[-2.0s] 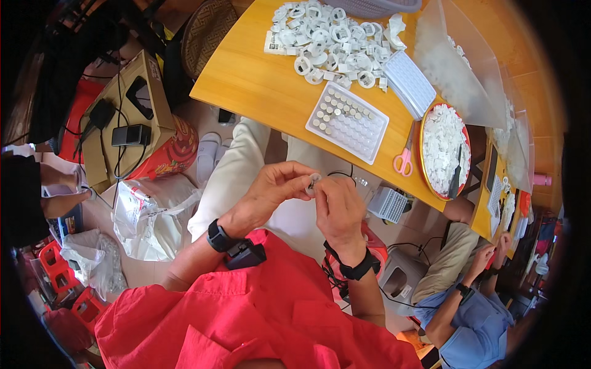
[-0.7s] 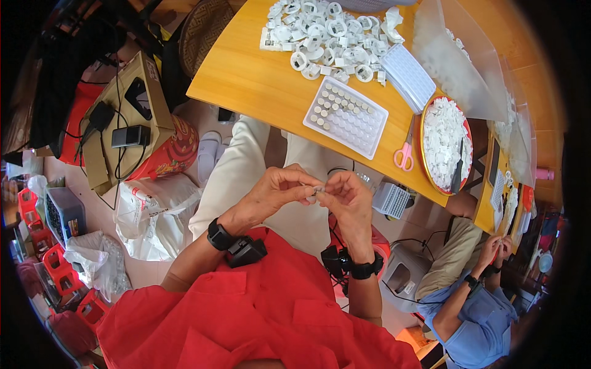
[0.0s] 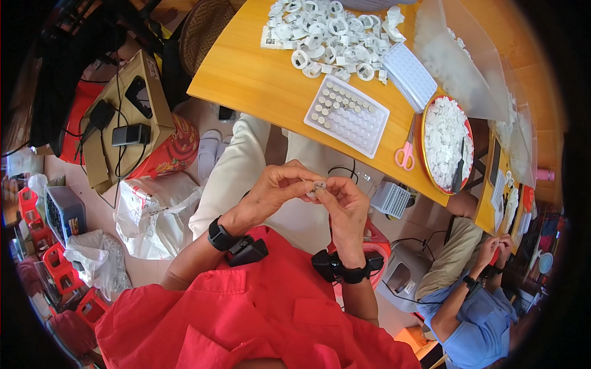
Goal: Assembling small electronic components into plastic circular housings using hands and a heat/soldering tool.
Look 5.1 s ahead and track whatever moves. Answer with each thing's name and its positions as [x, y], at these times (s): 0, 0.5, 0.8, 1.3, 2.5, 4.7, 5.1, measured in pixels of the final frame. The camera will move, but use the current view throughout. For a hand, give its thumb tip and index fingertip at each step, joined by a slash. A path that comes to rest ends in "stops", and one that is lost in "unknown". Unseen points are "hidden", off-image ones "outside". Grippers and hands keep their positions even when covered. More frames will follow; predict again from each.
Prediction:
white round plastic housing: [316, 190] [316, 189] [314, 181] [317, 185] [314, 185] [300, 178] [303, 180]
silver button battery: [318, 186] [317, 186] [314, 182] [316, 185] [315, 183] [301, 178] [303, 180]
left hand: [314, 188]/[324, 182] [313, 187]/[322, 183] [304, 174]/[316, 172] [313, 182]/[321, 180] [309, 178]/[314, 176] [290, 166]/[302, 168] [294, 167]/[305, 168]
right hand: [319, 190]/[322, 184] [320, 187]/[321, 182] [324, 182]/[323, 175] [320, 183]/[321, 178] [318, 190]/[330, 174] [456, 154]/[453, 149] [405, 160]/[403, 155]

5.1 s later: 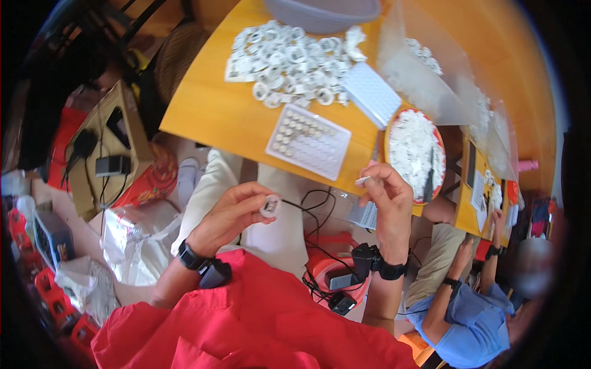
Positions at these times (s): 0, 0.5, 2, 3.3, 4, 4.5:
white round plastic housing: [270, 206] [272, 209] [282, 208] [280, 208] [272, 208] hidden
small white plastic cover: [362, 181] [273, 211] [284, 207] [281, 207] [273, 208] hidden
left hand: [260, 195]/[272, 194] [263, 201]/[277, 197] [278, 209]/[285, 201] [274, 208]/[279, 205] [268, 206]/[269, 204] [263, 212]/[268, 199]
right hand: [367, 180]/[365, 175] [283, 212]/[283, 205] [287, 211]/[291, 205] [277, 211]/[282, 208] [274, 211]/[278, 207] [455, 110]/[457, 103]

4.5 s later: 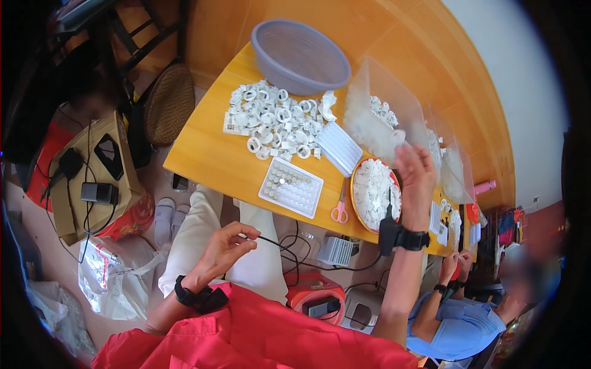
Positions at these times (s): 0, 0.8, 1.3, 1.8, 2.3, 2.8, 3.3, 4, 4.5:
white round plastic housing: [304, 151] [309, 155] [262, 242] [257, 238] [253, 235] stops
silver button battery: hidden hidden hidden [294, 179] [295, 182] [283, 215] [275, 236] hidden hidden
left hand: [253, 245]/[255, 236] [245, 239]/[249, 234] [253, 241]/[262, 231] [248, 237]/[259, 229] [244, 233]/[257, 225] [243, 230]/[257, 224] [239, 226]/[256, 223] [243, 230]/[256, 224] [244, 230]/[256, 223]
right hand: [404, 155]/[406, 149] [315, 155]/[317, 150] [266, 239]/[266, 232] [299, 185]/[301, 180] [301, 186]/[301, 181] [286, 215]/[290, 207] [278, 239]/[282, 234] [278, 245]/[267, 234] [274, 246]/[261, 234]

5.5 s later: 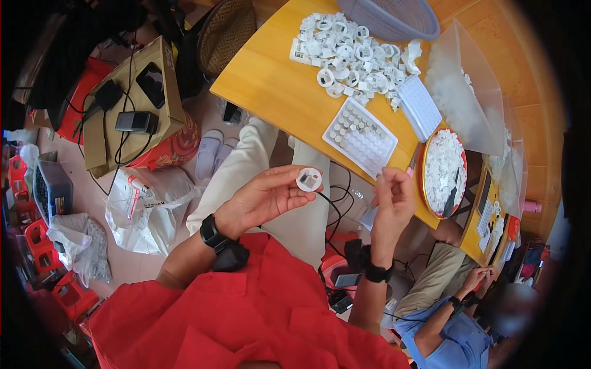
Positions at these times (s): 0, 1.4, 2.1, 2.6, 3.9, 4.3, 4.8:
white round plastic housing: [309, 179] [314, 189] [314, 192] [315, 193] [305, 178] stops
silver button battery: hidden [312, 191] [312, 194] [313, 195] [305, 181] [308, 178] hidden
left hand: [293, 169]/[315, 172] [306, 192]/[316, 181] [306, 193]/[317, 184] [307, 195]/[317, 186] [291, 171]/[306, 169] [294, 167]/[309, 165] [297, 171]/[311, 168]
right hand: [380, 179]/[380, 175] [316, 187]/[323, 182] [324, 195]/[325, 186] [321, 192]/[325, 186] [385, 161]/[388, 158] [377, 152]/[379, 148] [322, 188]/[325, 181]

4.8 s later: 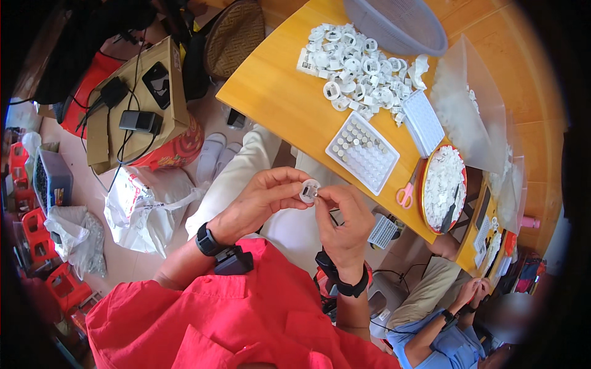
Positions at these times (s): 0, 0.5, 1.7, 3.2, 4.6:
left hand: [297, 183]/[311, 180] [304, 198]/[312, 191] [304, 197]/[314, 193] [300, 192]/[311, 188] [303, 197]/[312, 192]
right hand: [321, 201]/[324, 194] [317, 202]/[321, 198] [355, 177]/[358, 174] [316, 208]/[319, 204] [317, 205]/[324, 200]

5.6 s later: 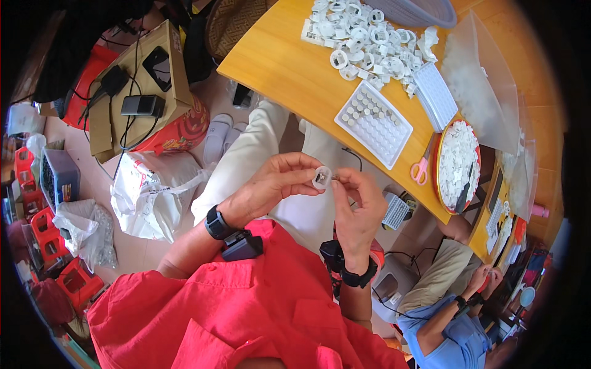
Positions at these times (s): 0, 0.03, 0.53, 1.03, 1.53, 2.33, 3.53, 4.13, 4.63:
right hand: [337, 182]/[338, 175] [336, 182]/[337, 176] [343, 183]/[342, 176] [330, 187]/[333, 180] [326, 184]/[326, 177] [336, 184]/[338, 178] [326, 185]/[328, 179] [326, 184]/[326, 178] [325, 187]/[323, 180]

